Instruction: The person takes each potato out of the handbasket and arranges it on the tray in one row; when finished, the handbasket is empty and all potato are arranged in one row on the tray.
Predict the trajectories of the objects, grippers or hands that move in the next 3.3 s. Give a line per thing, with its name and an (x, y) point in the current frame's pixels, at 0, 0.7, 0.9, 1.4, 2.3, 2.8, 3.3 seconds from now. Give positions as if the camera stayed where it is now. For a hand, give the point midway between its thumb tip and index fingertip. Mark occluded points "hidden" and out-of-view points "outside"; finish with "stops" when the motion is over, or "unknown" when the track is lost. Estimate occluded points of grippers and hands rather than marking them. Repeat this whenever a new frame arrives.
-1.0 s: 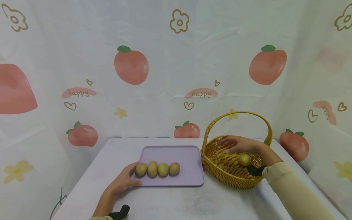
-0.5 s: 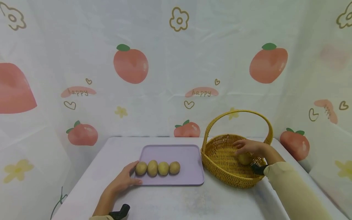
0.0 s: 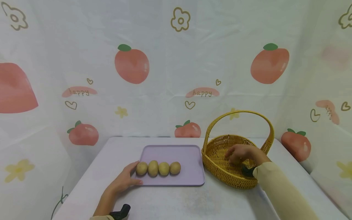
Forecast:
yellow-brown potato: (237, 159) (229, 148) (226, 149) (216, 158) (190, 164) (187, 165) (188, 167)
right hand: (227, 161) (223, 152) (220, 152) (210, 160) (183, 166) (181, 166) (181, 168)

